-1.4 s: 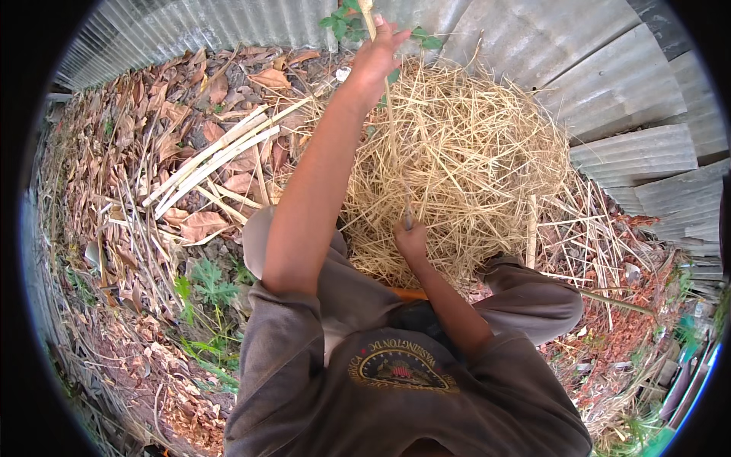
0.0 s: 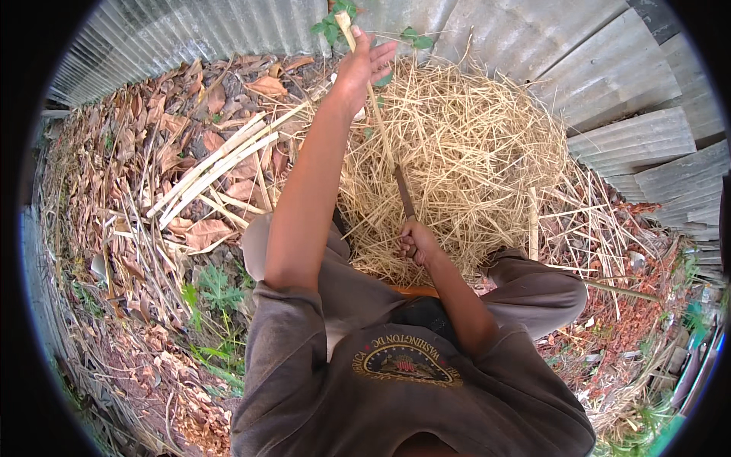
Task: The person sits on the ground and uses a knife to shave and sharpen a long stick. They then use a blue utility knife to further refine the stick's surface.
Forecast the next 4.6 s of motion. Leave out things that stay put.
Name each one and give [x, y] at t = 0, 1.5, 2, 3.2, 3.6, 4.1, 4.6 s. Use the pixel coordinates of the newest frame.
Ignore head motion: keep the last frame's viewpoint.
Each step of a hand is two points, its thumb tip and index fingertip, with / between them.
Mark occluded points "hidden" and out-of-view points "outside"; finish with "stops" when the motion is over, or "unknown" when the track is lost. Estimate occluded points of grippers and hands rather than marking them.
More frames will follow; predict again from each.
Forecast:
long bamboo stick: [373, 103] [325, 125] [304, 104] [282, 108] [296, 106] [336, 106] [341, 109]
long machete knife: [404, 194] [420, 159] [373, 196] [389, 200] [441, 212] [347, 171] [373, 173]
left hand: [354, 30]/[374, 37] [255, 33]/[300, 79] [251, 26]/[286, 57] [168, 49]/[205, 72] [214, 41]/[257, 62] [278, 24]/[313, 59] [297, 27]/[311, 76]
right hand: [403, 228]/[405, 231] [423, 233]/[422, 235] [385, 230]/[389, 236] [401, 242]/[402, 244] [444, 269]/[446, 272] [346, 214]/[351, 222] [367, 219]/[376, 234]

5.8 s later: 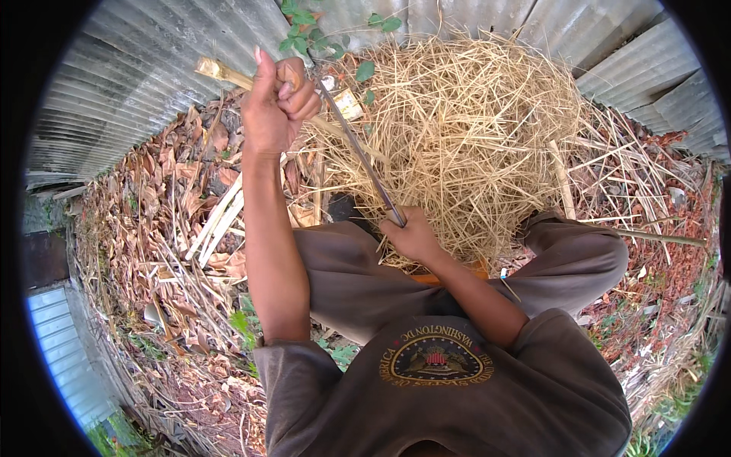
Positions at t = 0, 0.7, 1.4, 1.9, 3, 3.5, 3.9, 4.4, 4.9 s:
long bamboo stick: [319, 122] [302, 129] [303, 127] [296, 118] [297, 121] [294, 121] [292, 116] [283, 117] [283, 116]
long machete knife: [360, 154] [341, 171] [350, 160] [376, 170] [328, 160] [356, 163] [351, 168] [373, 157] [369, 177]
left hand: [253, 50]/[280, 94] [223, 73]/[249, 112] [224, 67]/[253, 105] [209, 77]/[257, 91] [203, 83]/[228, 88] [197, 77]/[222, 84] [202, 75]/[228, 84] [195, 89]/[219, 82] [208, 80]/[238, 88]
right hand: [384, 222]/[392, 234] [362, 221]/[371, 228] [377, 223]/[385, 232] [391, 219]/[399, 228] [352, 225]/[365, 237] [365, 217]/[373, 226] [368, 222]/[376, 232] [387, 216]/[395, 224] [370, 224]/[376, 232]

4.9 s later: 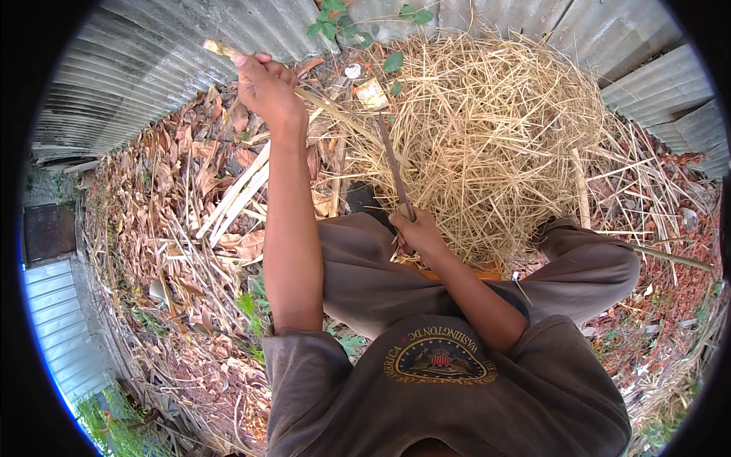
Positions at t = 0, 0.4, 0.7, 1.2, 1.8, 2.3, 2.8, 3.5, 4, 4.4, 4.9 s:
long bamboo stick: [313, 99] [312, 106] [312, 109] [305, 120] [314, 120] [322, 114] [361, 94] [363, 99] [355, 93] [355, 104] [345, 100]
long machete knife: [394, 168] [367, 152] [366, 157] [340, 152] [361, 154] [394, 168] [406, 142] [413, 169] [419, 135] [412, 173] [421, 136]
left hand: [237, 57]/[268, 67] [224, 71]/[260, 78] [227, 70]/[263, 83] [220, 87]/[252, 97] [225, 77]/[261, 88] [237, 70]/[271, 81] [301, 17]/[332, 37] [306, 14]/[333, 32] [287, 22]/[320, 37] [285, 27]/[317, 41] [275, 29]/[308, 43]
right hand: [391, 215]/[396, 224] [375, 205]/[386, 219] [376, 209]/[382, 218] [372, 202]/[380, 211] [381, 200]/[387, 207] [404, 207]/[414, 214] [411, 179]/[419, 190] [415, 196]/[420, 202] [446, 170]/[453, 175] [417, 207]/[419, 211] [464, 170]/[472, 171]

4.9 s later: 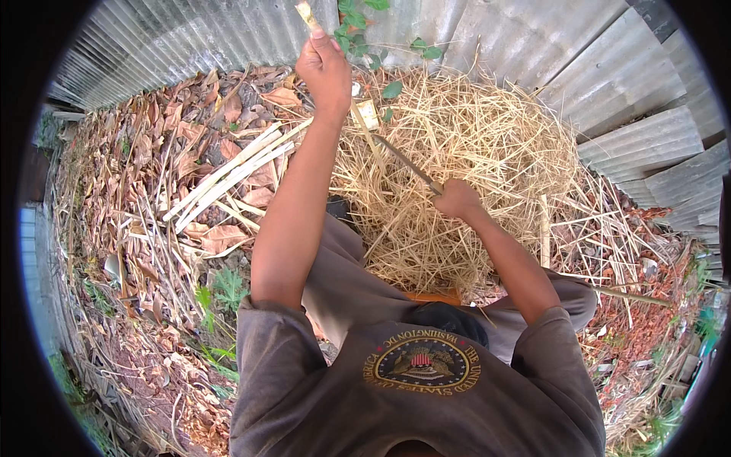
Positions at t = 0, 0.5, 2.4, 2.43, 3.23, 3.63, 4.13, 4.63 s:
long bamboo stick: [356, 112] [357, 106] [339, 115] [339, 116] [312, 110] [310, 109] [322, 102] [309, 110]
long machete knife: [407, 161] [397, 205] [394, 164] [393, 150] [364, 165] [368, 164] [334, 147] [342, 159]
left hand: [314, 29]/[337, 51] [319, 23]/[340, 45] [290, 43]/[318, 64] [289, 44]/[318, 65] [255, 56]/[280, 77] [242, 57]/[271, 77] [254, 54]/[281, 76] [240, 67]/[268, 84]
right hand: [441, 198]/[447, 201] [399, 232]/[400, 237] [399, 217]/[402, 228] [397, 214]/[400, 226] [360, 204]/[366, 215] [361, 200]/[367, 208] [339, 189]/[345, 198] [346, 195]/[351, 205]

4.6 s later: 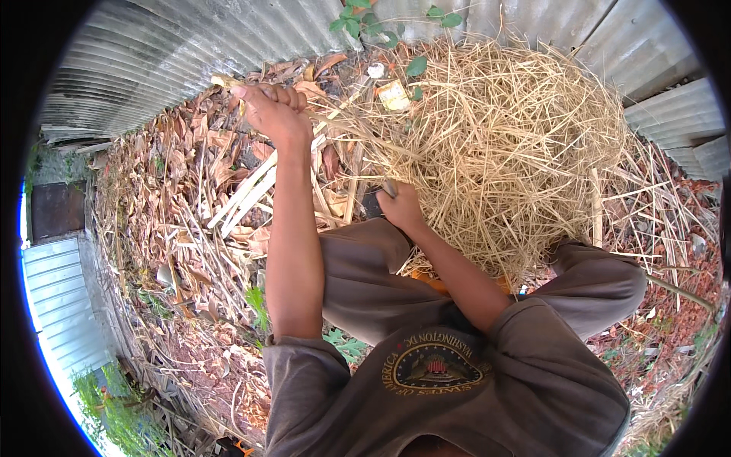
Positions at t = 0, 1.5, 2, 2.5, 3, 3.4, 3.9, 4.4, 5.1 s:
long bamboo stick: [320, 117] [325, 110] [293, 117] [300, 120] [316, 125] [318, 122] [311, 101] [316, 109] [308, 120]
long machete knife: [372, 154] [394, 155] [429, 158] [431, 81] [432, 153] [438, 188] [449, 152] [397, 149] [366, 153]
left hand: [233, 91]/[268, 100] [241, 83]/[276, 93] [190, 108]/[233, 103] [206, 95]/[251, 95] [224, 79]/[267, 87] [227, 79]/[269, 87] [243, 59]/[275, 67] [234, 70]/[270, 79] [227, 90]/[260, 99]
right hand: [382, 191]/[388, 200] [406, 203]/[410, 205] [437, 194]/[443, 201] [431, 180]/[439, 187] [442, 196]/[449, 204] [445, 220]/[449, 227] [444, 207]/[452, 214] [393, 195]/[401, 203] [374, 192]/[384, 197]

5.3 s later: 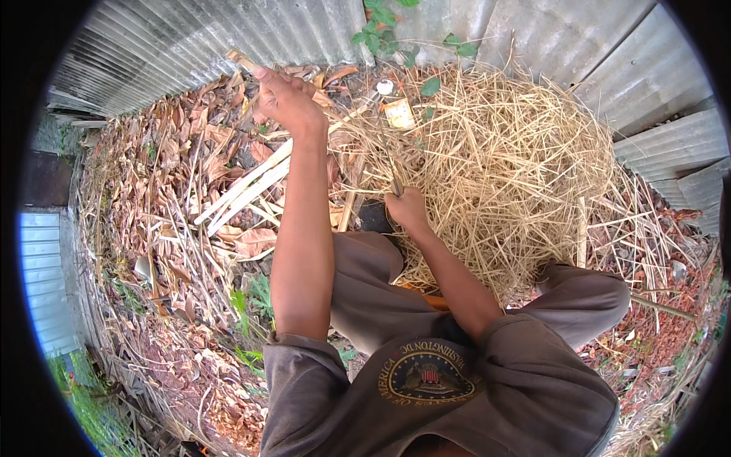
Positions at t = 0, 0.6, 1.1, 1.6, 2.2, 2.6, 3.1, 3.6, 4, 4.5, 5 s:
long bamboo stick: [332, 117] [365, 116] [371, 128] [363, 122] [353, 124] [352, 117] [343, 104] [386, 106] [412, 118] [405, 114] [400, 112]
long machete knife: [391, 160] [412, 147] [409, 179] [409, 131] [411, 157] [415, 91] [420, 165] [427, 153] [488, 106] [448, 117] [433, 177]
left hand: [259, 67]/[287, 83] [299, 43]/[328, 67] [310, 44]/[335, 70] [300, 48]/[328, 71] [294, 57]/[318, 80] [285, 51]/[315, 82] [247, 73]/[296, 90] [338, 24]/[356, 54] [381, 14]/[392, 47] [372, 18]/[384, 50] [356, 18]/[376, 51]
right hand: [393, 196]/[399, 204] [442, 182]/[450, 187] [412, 211]/[417, 219] [430, 170]/[436, 175] [448, 194]/[453, 190] [419, 166]/[428, 173] [426, 214]/[429, 220] [434, 199]/[440, 210] [446, 183]/[449, 192] [448, 181]/[451, 189] [435, 211]/[437, 218]

